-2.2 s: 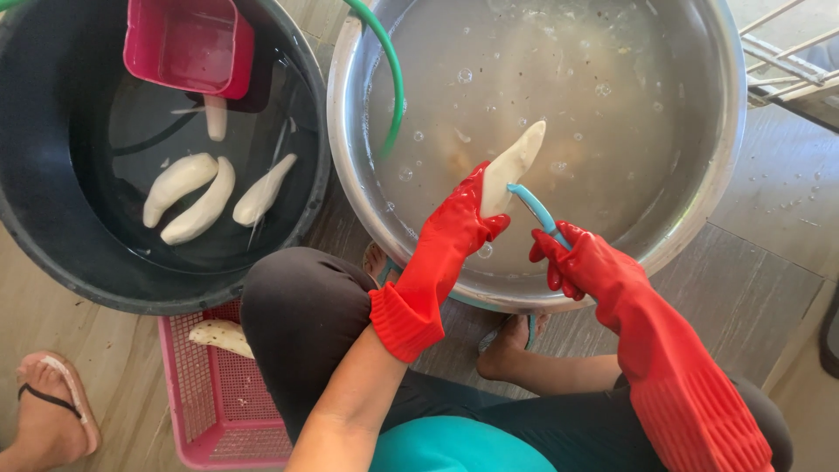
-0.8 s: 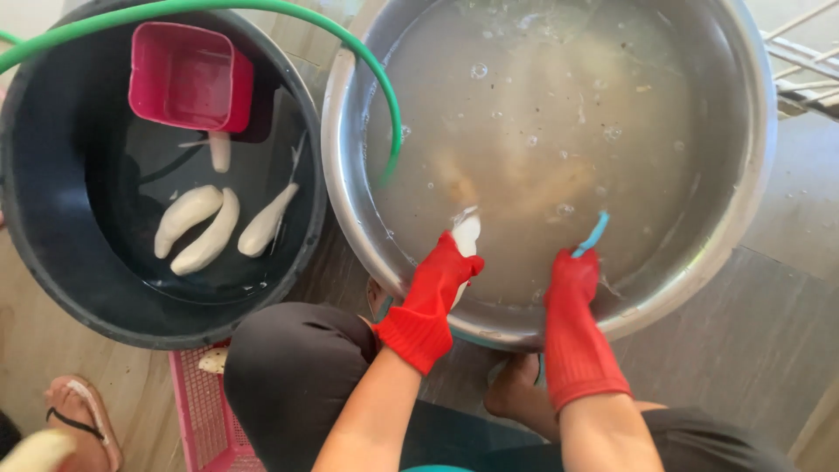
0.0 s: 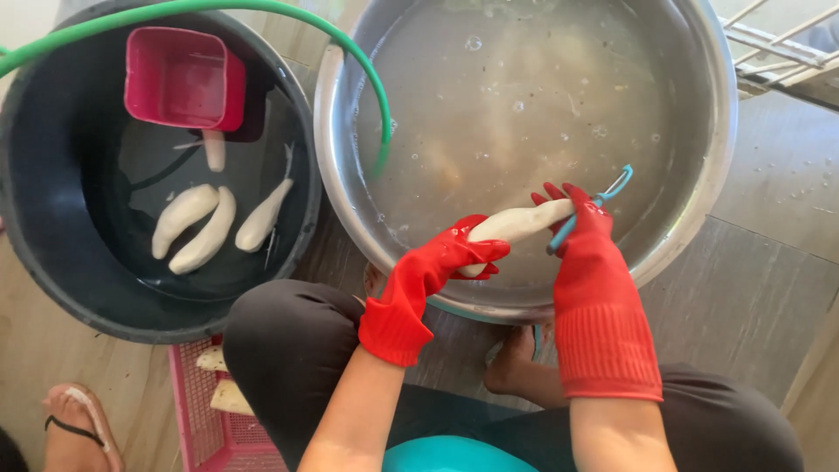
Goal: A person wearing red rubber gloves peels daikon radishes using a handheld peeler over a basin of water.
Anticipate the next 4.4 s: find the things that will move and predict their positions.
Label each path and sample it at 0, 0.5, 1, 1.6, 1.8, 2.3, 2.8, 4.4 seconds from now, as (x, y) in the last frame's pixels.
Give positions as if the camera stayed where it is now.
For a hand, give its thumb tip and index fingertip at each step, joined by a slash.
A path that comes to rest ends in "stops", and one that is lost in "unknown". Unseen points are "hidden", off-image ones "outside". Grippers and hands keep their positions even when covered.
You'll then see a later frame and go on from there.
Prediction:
blue handheld peeler: (586, 210) (535, 240) (561, 189) (494, 203) (492, 204) (530, 194) (504, 210) (560, 149)
smooth tapered white radish: (514, 227) (447, 233) (511, 244) (443, 175) (442, 178) (456, 181) (454, 192) (457, 143)
left hand: (508, 243)/(501, 226) (451, 225)/(436, 238) (513, 240)/(523, 270) (441, 166)/(472, 161) (439, 165)/(472, 161) (443, 181)/(480, 170) (450, 185)/(477, 169) (415, 217)/(394, 225)
right hand: (570, 189)/(565, 186) (515, 224)/(519, 213) (541, 180)/(538, 170) (480, 224)/(486, 242) (480, 226)/(488, 245) (521, 217)/(525, 235) (518, 219)/(529, 229) (557, 174)/(562, 178)

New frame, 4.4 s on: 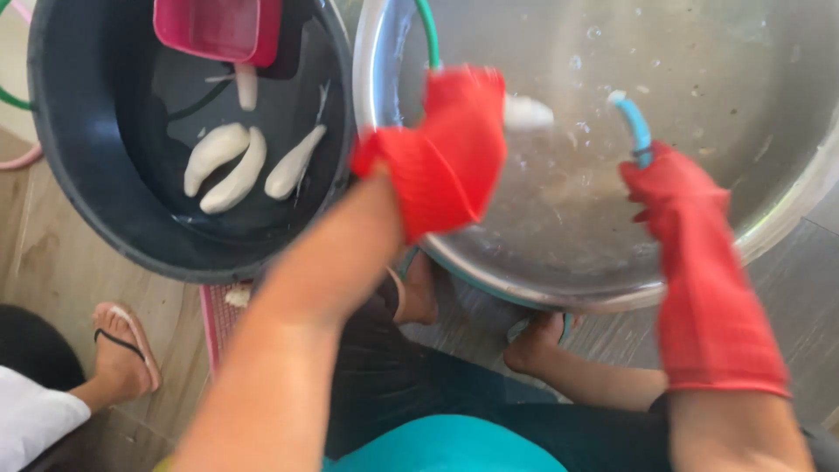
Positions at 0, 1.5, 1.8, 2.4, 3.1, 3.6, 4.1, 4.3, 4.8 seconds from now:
blue handheld peeler: (637, 134) (629, 251) (596, 245) (643, 235) (613, 274) (570, 198) (587, 220) (565, 210) (583, 207)
smooth tapered white radish: (511, 111) (259, 169) stops
long speckled radish: (239, 296) (235, 367) (291, 217) (470, 93) stops
thick blunt speckled radish: (263, 363) (263, 363) (263, 363) (263, 363) (254, 364) (147, 139) (496, 132) (490, 145) (488, 144)
left hand: (453, 195)/(428, 199) (255, 358)/(253, 333) (307, 230)/(276, 195) (388, 166)/(377, 137) (265, 341)/(273, 382) (426, 152)/(355, 134) (509, 162)/(476, 128) (507, 173)/(479, 138) (512, 160)/(501, 158)
right hand: (628, 164)/(631, 167) (588, 248)/(591, 227) (559, 250)/(563, 222) (609, 241)/(612, 217) (581, 273)/(583, 251) (558, 220)/(576, 208) (565, 222)/(587, 221) (538, 219)/(557, 216) (564, 211)/(574, 210)

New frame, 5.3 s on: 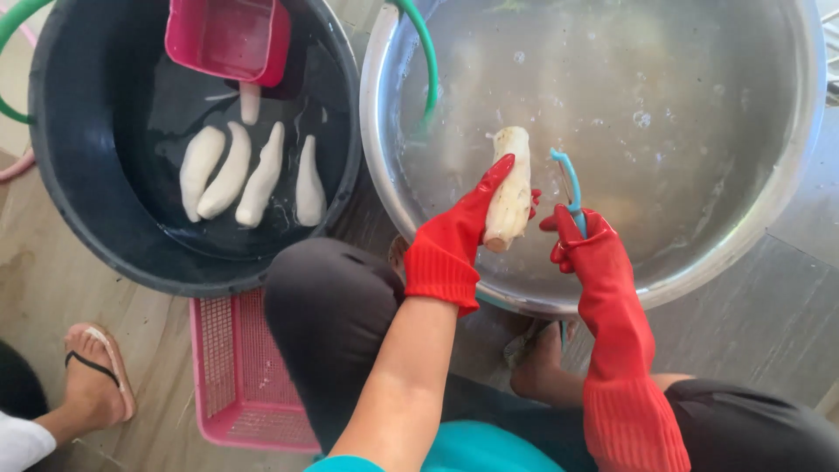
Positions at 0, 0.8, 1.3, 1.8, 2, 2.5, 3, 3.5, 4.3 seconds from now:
blue handheld peeler: (573, 197) (633, 191) (625, 188) (594, 187) (580, 167) (550, 198) (545, 212) (635, 153) (608, 170)
thick blunt speckled radish: (507, 187) (557, 240) (547, 211) (519, 130) (514, 124) (524, 127) (537, 144) (569, 185) (565, 195)
left hand: (515, 163)/(527, 190) (570, 233)/(582, 247) (573, 163)/(576, 197) (500, 96)/(511, 76) (498, 98)/(534, 104) (486, 113)/(544, 112) (510, 121)/(561, 128) (578, 148)/(608, 185) (543, 161)/(582, 204)
right hand: (552, 209)/(548, 223) (616, 180)/(586, 176) (617, 185)/(590, 164) (583, 170)/(567, 162) (552, 171)/(551, 168) (545, 223)/(557, 240) (556, 242)/(561, 240) (628, 207)/(622, 205) (609, 211)/(614, 237)

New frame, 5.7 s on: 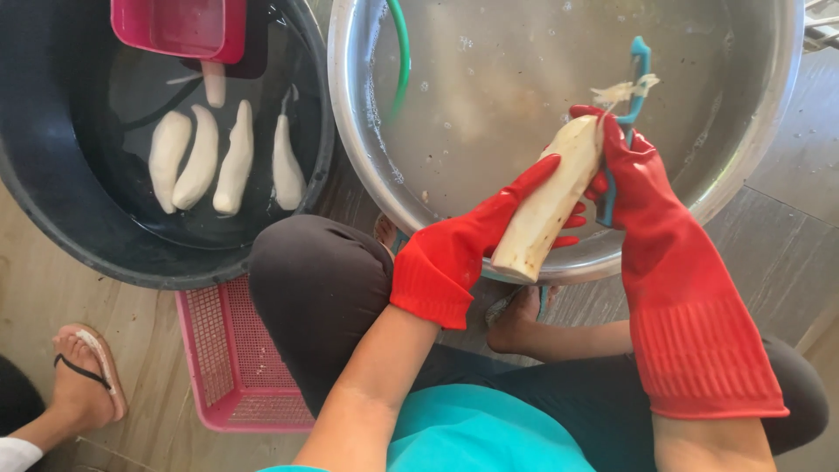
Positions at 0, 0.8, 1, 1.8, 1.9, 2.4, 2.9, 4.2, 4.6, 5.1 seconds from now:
blue handheld peeler: (627, 125) (533, 210) (549, 173) (535, 217) (539, 201) (557, 179) (538, 197) (571, 161) (598, 149) (615, 131)
thick blunt speckled radish: (549, 198) (514, 142) (530, 152) (515, 136) (512, 138) (526, 154) (517, 155) (531, 179) stops
left hand: (550, 147)/(583, 191) (479, 105)/(527, 119) (509, 169)/(496, 149) (500, 97)/(510, 88) (498, 96)/(511, 93) (510, 111)/(545, 127) (498, 117)/(544, 143) (504, 137)/(544, 156) (530, 135)/(571, 171) (524, 138)/(571, 187)
right hand: (605, 116)/(578, 114) (537, 236)/(546, 249) (547, 212)/(559, 227) (552, 246)/(552, 256) (560, 243)/(558, 245) (562, 210)/(565, 226) (561, 242)/(554, 239) (580, 223)/(583, 212) (588, 194)/(585, 193) (601, 158)/(600, 183)

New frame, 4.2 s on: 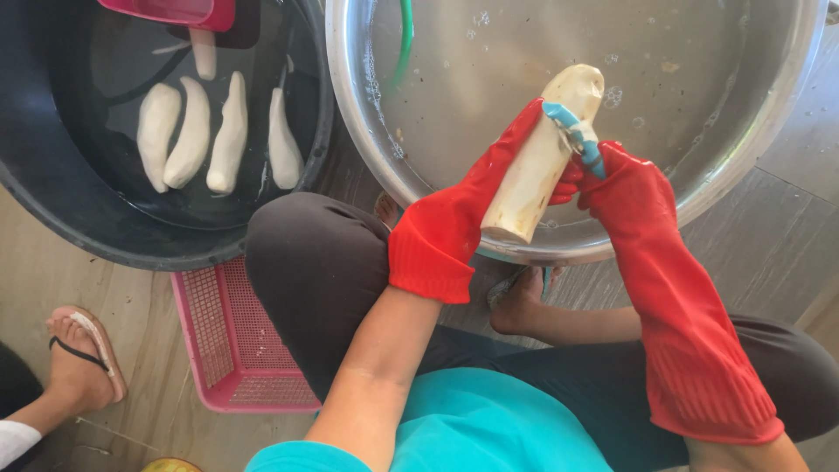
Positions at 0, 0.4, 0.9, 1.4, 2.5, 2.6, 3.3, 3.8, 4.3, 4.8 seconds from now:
blue handheld peeler: (579, 138) (610, 124) (628, 105) (638, 101) (628, 131) (630, 133) (623, 125) (574, 139) (559, 147) (560, 142)
thick blunt speckled radish: (543, 155) (542, 156) (543, 160) (543, 168) (536, 154) (537, 157) (541, 169) (533, 175) (531, 178) (529, 166)
left hand: (517, 108)/(556, 130) (544, 106)/(583, 146) (537, 110)/(583, 164) (547, 118)/(582, 179) (548, 125)/(561, 132) (552, 128)/(561, 124) (558, 139)/(567, 148) (571, 168)/(556, 139) (574, 171)/(560, 154) (565, 164)/(550, 150)
right hand: (588, 202)/(591, 190) (598, 172)/(594, 171) (612, 134)/(611, 160) (625, 134)/(618, 150) (632, 175)/(623, 203) (637, 180)/(629, 206) (592, 147)/(580, 180) (582, 166)/(592, 184) (564, 178)/(580, 201) (581, 173)/(584, 196)

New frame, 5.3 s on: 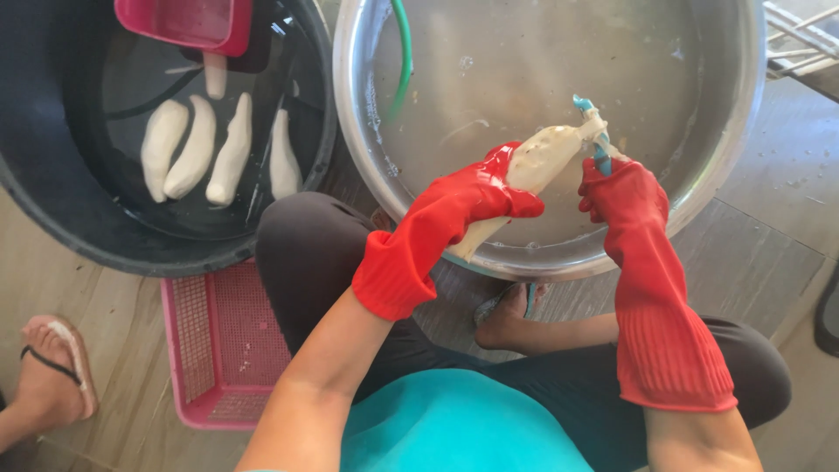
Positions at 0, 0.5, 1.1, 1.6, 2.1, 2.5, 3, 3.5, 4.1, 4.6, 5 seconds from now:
blue handheld peeler: (596, 136) (590, 141) (559, 152) (524, 175) (549, 158) (527, 179) (545, 163) (549, 158) (572, 165) (600, 145) (543, 181)
thick blunt speckled radish: (516, 187) (515, 192) (518, 175) (522, 167) (524, 169) (522, 171) (520, 175) (523, 163) (518, 184) (523, 189) (521, 174)
left hand: (544, 200)/(509, 169) (524, 212)/(506, 177) (519, 205)/(508, 187) (530, 201)/(517, 181) (526, 205)/(512, 182) (527, 207)/(510, 182) (531, 210)/(514, 182) (538, 196)/(519, 167) (538, 214)/(504, 170) (562, 206)/(517, 173) (549, 189)/(530, 149)
right hand: (580, 165)/(579, 196) (575, 172)/(579, 195) (548, 213)/(565, 206) (530, 235)/(546, 232) (546, 202)/(546, 227) (538, 211)/(549, 226) (559, 199)/(552, 222) (546, 202)/(549, 224) (556, 192)/(561, 221) (584, 171)/(577, 200) (545, 200)/(551, 230)

